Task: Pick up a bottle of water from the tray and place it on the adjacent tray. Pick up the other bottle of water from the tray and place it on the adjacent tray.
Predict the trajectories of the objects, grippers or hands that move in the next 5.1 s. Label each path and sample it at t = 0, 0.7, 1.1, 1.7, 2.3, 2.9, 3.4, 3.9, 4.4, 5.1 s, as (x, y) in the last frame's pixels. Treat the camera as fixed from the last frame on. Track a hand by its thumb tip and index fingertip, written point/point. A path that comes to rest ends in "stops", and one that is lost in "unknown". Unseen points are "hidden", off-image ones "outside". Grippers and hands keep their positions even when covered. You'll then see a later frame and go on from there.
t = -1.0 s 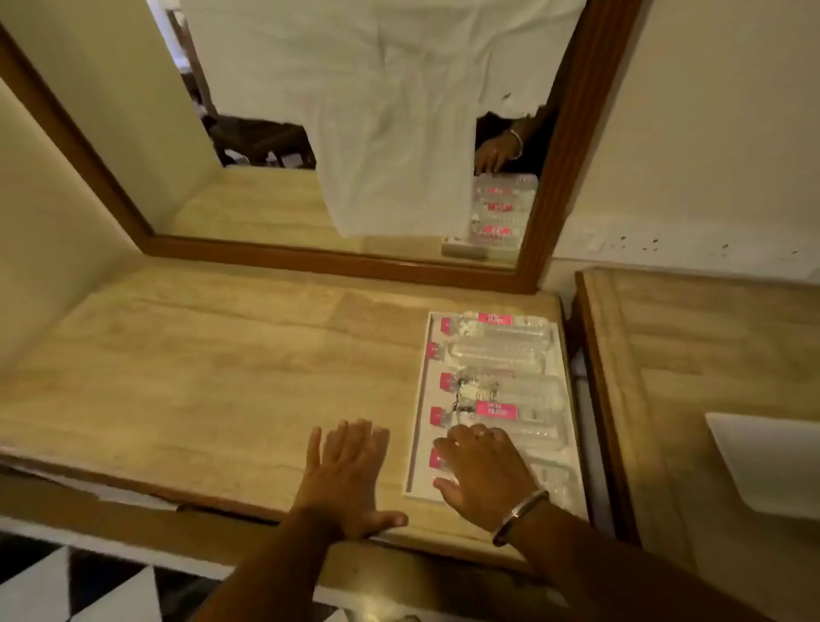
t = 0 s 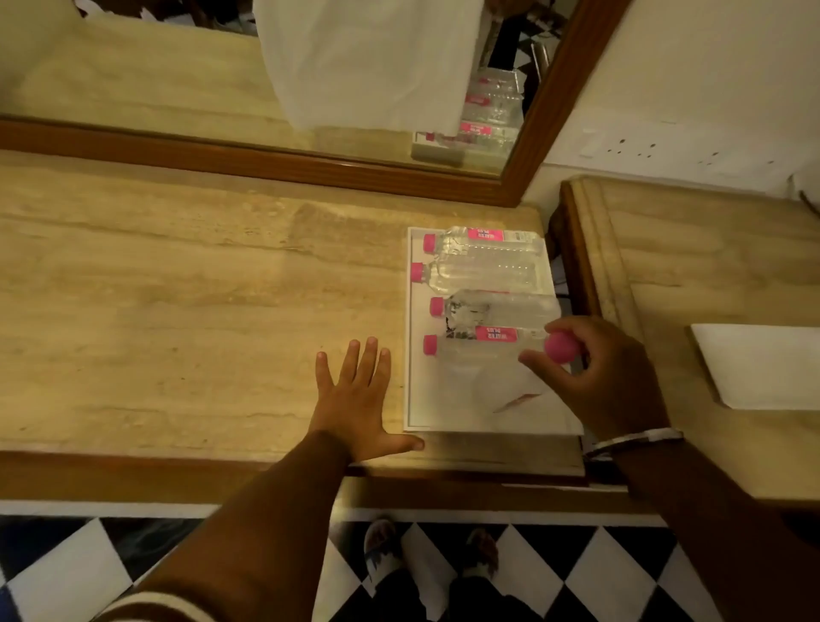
clear water bottle with pink cap: (528, 382) (630, 340) outside (793, 342) stops
clear water bottle with pink cap: (489, 344) (489, 344) (489, 344) (489, 344) (489, 344) (489, 344) (500, 351) (498, 320) (534, 355) (716, 401)
left hand: (424, 440)/(381, 353) (451, 444)/(399, 335) (726, 418)/(641, 317) (779, 442)/(682, 347) (770, 442)/(681, 348) (501, 439)/(435, 345) (415, 435)/(376, 343) (417, 440)/(384, 348) (418, 439)/(385, 354) (491, 451)/(440, 352)
right hand: (520, 359)/(545, 329) (733, 311)/(724, 295) outside outside outside (591, 397)/(595, 291) (438, 380)/(443, 338) (463, 304)/(492, 292) (534, 319)/(564, 320) outside

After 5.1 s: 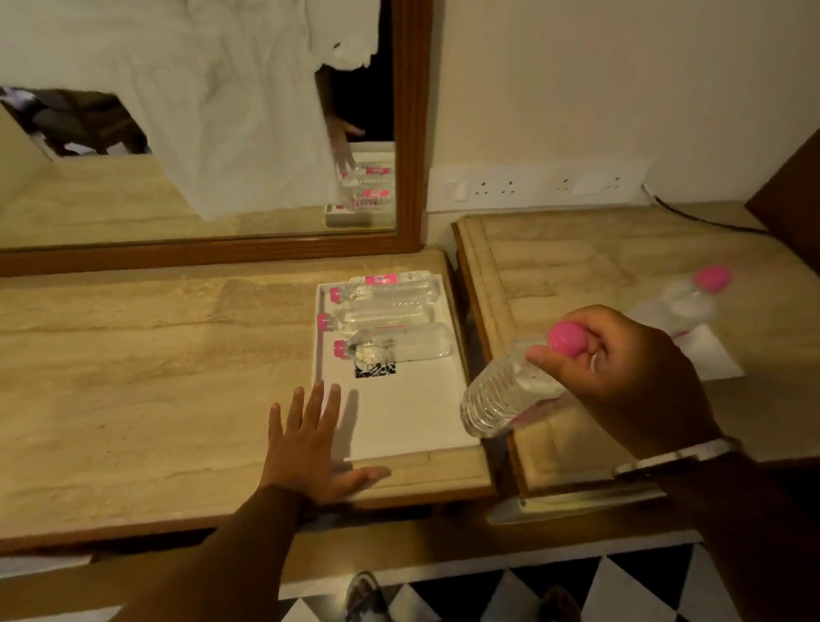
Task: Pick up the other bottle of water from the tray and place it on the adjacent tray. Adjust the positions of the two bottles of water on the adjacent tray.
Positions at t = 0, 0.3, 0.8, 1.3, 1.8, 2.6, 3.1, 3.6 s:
clear water bottle with pink cap: (666, 312) (666, 312) (666, 312) (666, 312) (666, 312) (632, 326) (650, 324) (650, 322)
clear water bottle with pink cap: (515, 383) (705, 415) (776, 347) (716, 319) (663, 318) stops
left hand: (380, 470)/(335, 388) (574, 461)/(521, 373) (640, 425)/(549, 357) (637, 427)/(547, 356) (655, 378)/(579, 324) (653, 366)/(610, 335) (668, 362)/(625, 316) (670, 362)/(625, 318)
right hand: (530, 349)/(554, 338) (753, 393)/(758, 372) outside (751, 282)/(765, 270) (714, 367)/(681, 312) (684, 364)/(671, 319) (686, 366)/(673, 318) (689, 369)/(672, 317)

